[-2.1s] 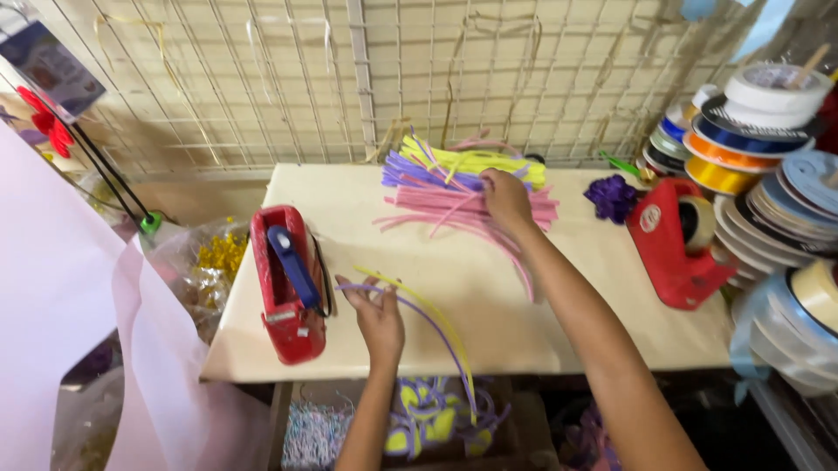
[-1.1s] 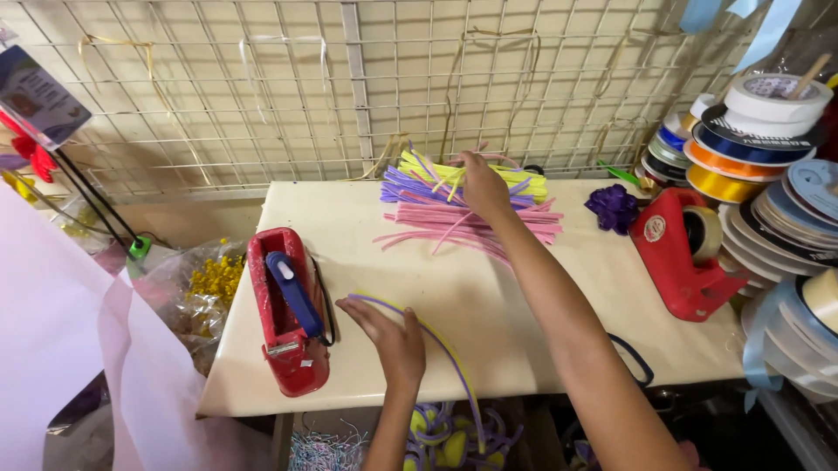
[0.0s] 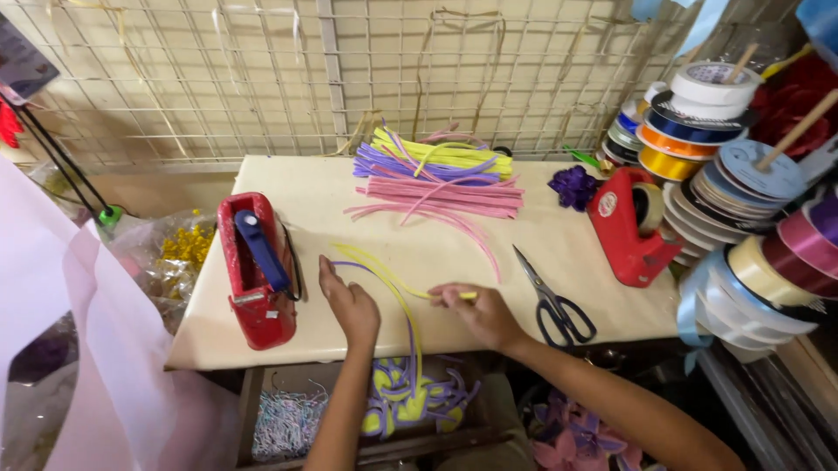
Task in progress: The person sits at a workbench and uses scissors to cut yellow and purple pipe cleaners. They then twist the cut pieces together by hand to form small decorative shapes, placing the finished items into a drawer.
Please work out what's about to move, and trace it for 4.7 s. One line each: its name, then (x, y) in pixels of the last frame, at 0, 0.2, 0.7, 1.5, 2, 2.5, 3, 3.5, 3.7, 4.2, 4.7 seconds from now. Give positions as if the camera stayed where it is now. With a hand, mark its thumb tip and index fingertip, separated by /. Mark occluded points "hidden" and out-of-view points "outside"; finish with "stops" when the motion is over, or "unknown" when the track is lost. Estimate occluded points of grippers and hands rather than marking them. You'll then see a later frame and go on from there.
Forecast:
yellow pipe cleaner: (409, 289) (424, 273) (401, 334) (430, 358) (440, 327) (446, 334) (462, 326) (462, 326) (466, 325) (468, 329) (457, 328)
left hand: (352, 291)/(319, 259) (351, 280)/(330, 253) (324, 259)/(339, 247) (424, 316)/(452, 319) (443, 338)/(444, 356) (441, 352)/(442, 383) (448, 377)/(459, 403) (452, 389)/(466, 411) (450, 387)/(467, 408) (465, 402)/(473, 412) (434, 336)/(434, 304)
right hand: (442, 291)/(431, 289) (454, 299)/(446, 285) (469, 360)/(458, 360) (428, 342)/(447, 329) (438, 330)/(423, 314) (460, 296)/(452, 311) (472, 266)/(462, 278) (470, 265)/(458, 279) (477, 264)/(464, 277) (475, 274)/(460, 285) (525, 308)/(510, 310)

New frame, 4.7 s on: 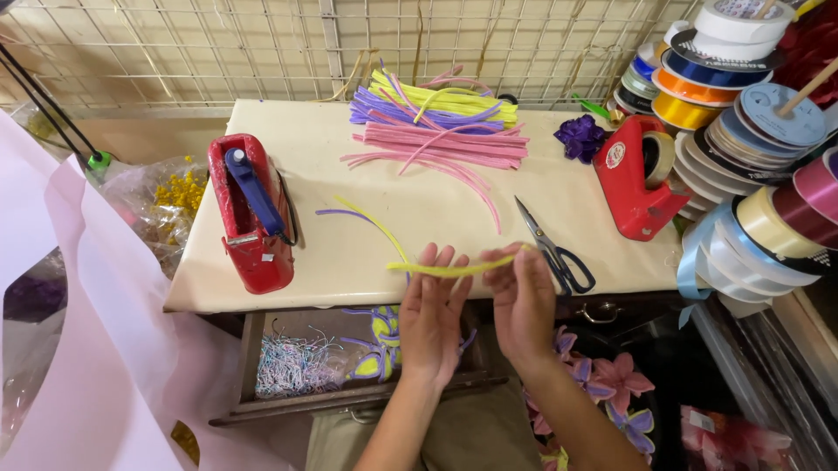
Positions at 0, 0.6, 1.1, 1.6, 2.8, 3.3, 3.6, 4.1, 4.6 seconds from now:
black-handled scissors: (550, 250) (546, 252) (485, 348) (491, 326) (554, 247) stops
yellow pipe cleaner: (456, 271) (426, 290) (425, 272) (443, 286) (568, 249) (496, 259) (467, 273) (438, 273) (441, 285)
short yellow pipe cleaner piece: hidden hidden hidden hidden (585, 187) (540, 162) stops
left hand: (432, 278)/(432, 248) (426, 271)/(421, 271) (425, 261)/(429, 263) (449, 280)/(449, 284) (486, 310)/(497, 318) (462, 277)/(458, 247) (432, 267)/(431, 246) (439, 274)/(443, 257) (429, 269)/(437, 272)
right hand: (525, 251)/(509, 252) (547, 265)/(558, 265) (508, 375)/(463, 387) (509, 347)/(472, 354) (578, 197)/(568, 208) (534, 228)/(517, 214) (496, 257)/(486, 242) (458, 284)/(451, 271) (464, 301)/(437, 327)

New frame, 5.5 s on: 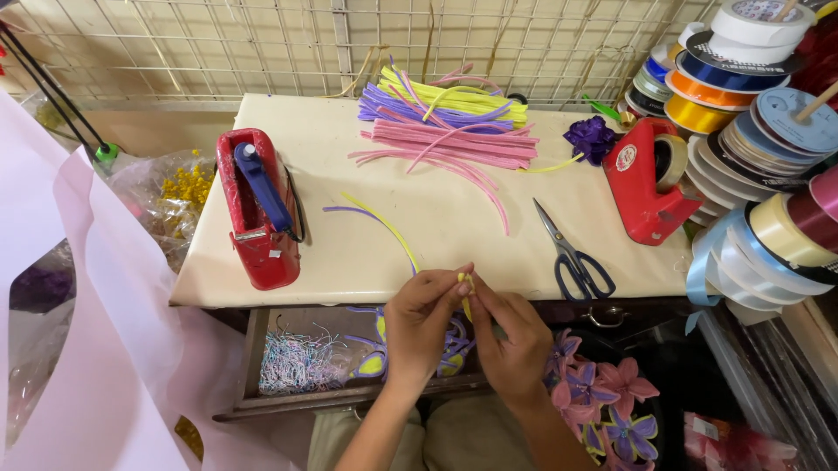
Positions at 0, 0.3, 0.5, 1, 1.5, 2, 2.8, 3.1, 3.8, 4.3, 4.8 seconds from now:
long yellow pipe cleaner: (409, 251) (409, 251) (409, 251) (409, 251) (409, 251) (413, 236) (477, 241) (467, 258) (447, 272) (454, 293) (442, 281)
yellow pipe cleaner: (465, 296) (464, 292) (462, 296) (472, 305) (468, 236) (445, 223) (454, 226) stops
left hand: (465, 286)/(471, 279) (465, 287)/(472, 270) (452, 279)/(457, 279) (464, 276)/(473, 276) (427, 282)/(415, 284) (410, 297)/(408, 298) (400, 296)/(398, 289) (373, 261)/(368, 245) (407, 261)/(401, 242) (421, 270)/(416, 248) (422, 235)/(417, 220)
right hand: (475, 299)/(472, 275) (473, 302)/(469, 278) (480, 299)/(446, 308) (484, 320)/(474, 360) (473, 260)/(474, 279) (445, 256)/(454, 253) (513, 220)/(501, 215) (516, 241)/(501, 236) (478, 303)/(466, 279) (465, 311)/(452, 289) (461, 318)/(439, 341)

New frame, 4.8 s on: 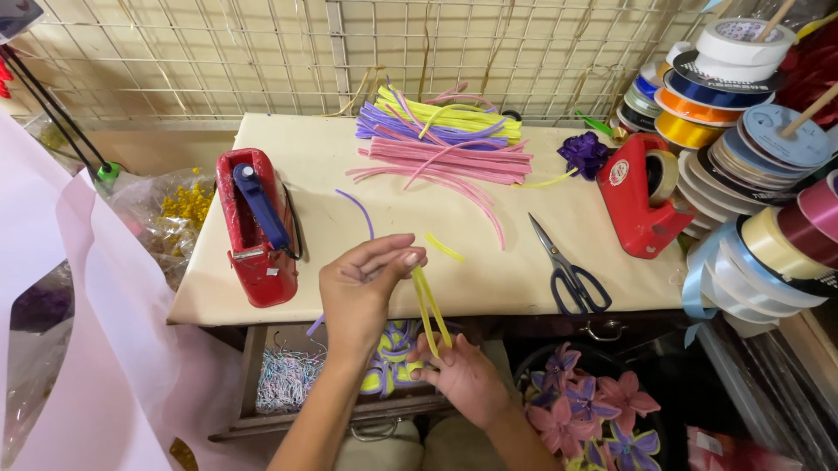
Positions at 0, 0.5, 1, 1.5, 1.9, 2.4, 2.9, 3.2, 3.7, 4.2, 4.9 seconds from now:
purple pipe cleaner: (368, 225) (368, 225) (368, 225) (368, 225) (368, 225) (368, 225) (368, 225) (368, 225) (368, 225) (366, 217) (469, 303)
long yellow pipe cleaner: (431, 311) (452, 304) (443, 300) (434, 310) (429, 300) (444, 286) (450, 289) (433, 288) (446, 308) (459, 243) (456, 245)
left hand: (418, 255)/(413, 239) (436, 242)/(433, 221) (444, 236)/(443, 211) (436, 226)/(434, 199) (449, 247)/(444, 217) (442, 268)/(448, 243) (439, 292)/(451, 242) (421, 257)/(419, 229) (444, 276)/(446, 241) (395, 264)/(368, 229) (391, 342)/(401, 329)
right hand: (459, 335)/(437, 358) (484, 349)/(428, 363) (469, 367)/(460, 391) (461, 334)/(467, 318) (448, 325)/(430, 323) (441, 300)/(432, 307) (442, 289)/(442, 308) (462, 294)/(455, 271) (432, 323)/(426, 355) (456, 263)/(449, 277) (510, 240)/(492, 248)

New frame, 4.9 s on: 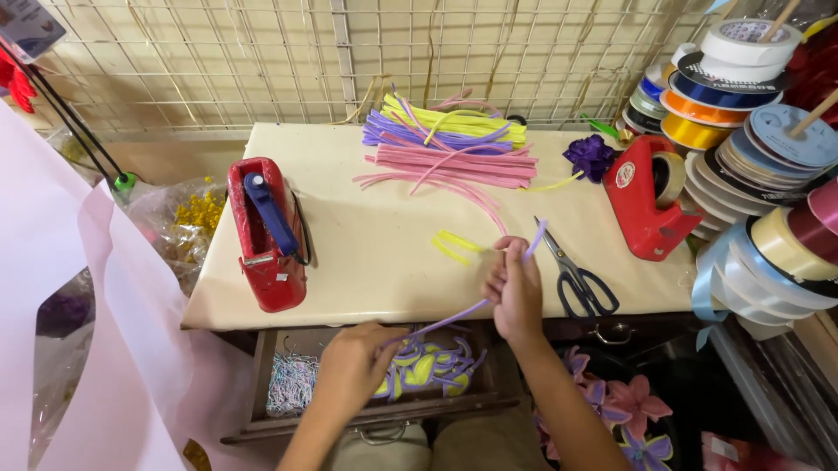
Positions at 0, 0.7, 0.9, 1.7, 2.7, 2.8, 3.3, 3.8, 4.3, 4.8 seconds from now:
purple pipe cleaner: (474, 307) (472, 358) (460, 384) (418, 351) (448, 309) (449, 303) (447, 283) (449, 278) (447, 285) (452, 295)
left hand: (398, 345)/(407, 332) (426, 318)/(428, 301) (431, 323)/(420, 286) (400, 283)/(377, 248) (439, 240)/(421, 194) (439, 233)/(420, 187) (448, 217)/(432, 171) (454, 213)/(435, 165) (445, 214)/(402, 153) (448, 323)/(443, 312)
right hand: (515, 244)/(497, 252) (479, 321)/(479, 342) (468, 331)/(464, 351) (454, 368)/(447, 395) (466, 349)/(451, 349) (472, 344)/(455, 347) (461, 325)/(453, 329) (461, 327)/(456, 318) (460, 338)/(460, 315) (449, 317)/(447, 291)

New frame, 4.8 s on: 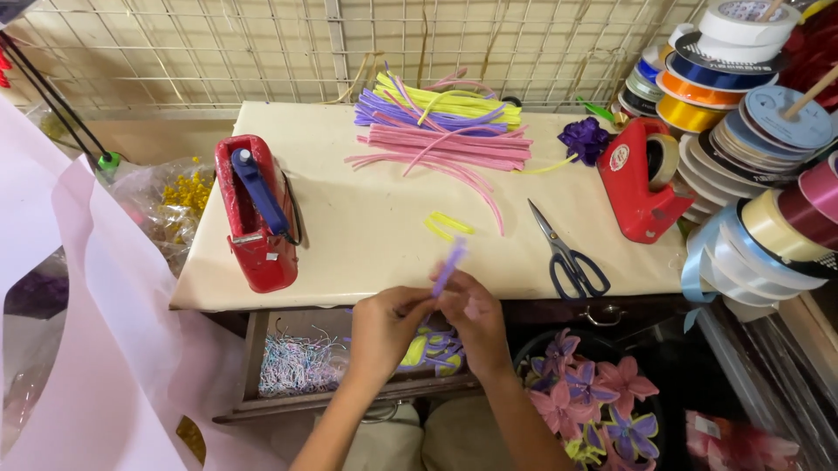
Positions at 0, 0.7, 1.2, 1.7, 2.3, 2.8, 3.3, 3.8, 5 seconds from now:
purple pipe cleaner: (446, 271) (416, 288) (385, 274) (414, 235) (430, 250) (434, 254) (454, 255) (458, 264) (434, 283)
long yellow pipe cleaner: (453, 222) (453, 222) (454, 215) (448, 241) (443, 235) (430, 235) (435, 293) (453, 306) (438, 312)
left hand: (443, 301)/(437, 291) (415, 291)/(418, 285) (388, 281)/(387, 274) (417, 237)/(411, 232) (427, 255)/(426, 253) (441, 257)/(439, 254) (454, 274)/(452, 257) (458, 309)/(472, 319) (428, 282)/(435, 280)
right hand: (444, 295)/(442, 270) (448, 258)/(446, 254) (468, 228)/(471, 217) (467, 254)/(470, 248) (458, 248)/(472, 206) (447, 256)/(449, 245) (441, 263)/(435, 251) (453, 260)/(452, 286) (470, 241)/(429, 228)

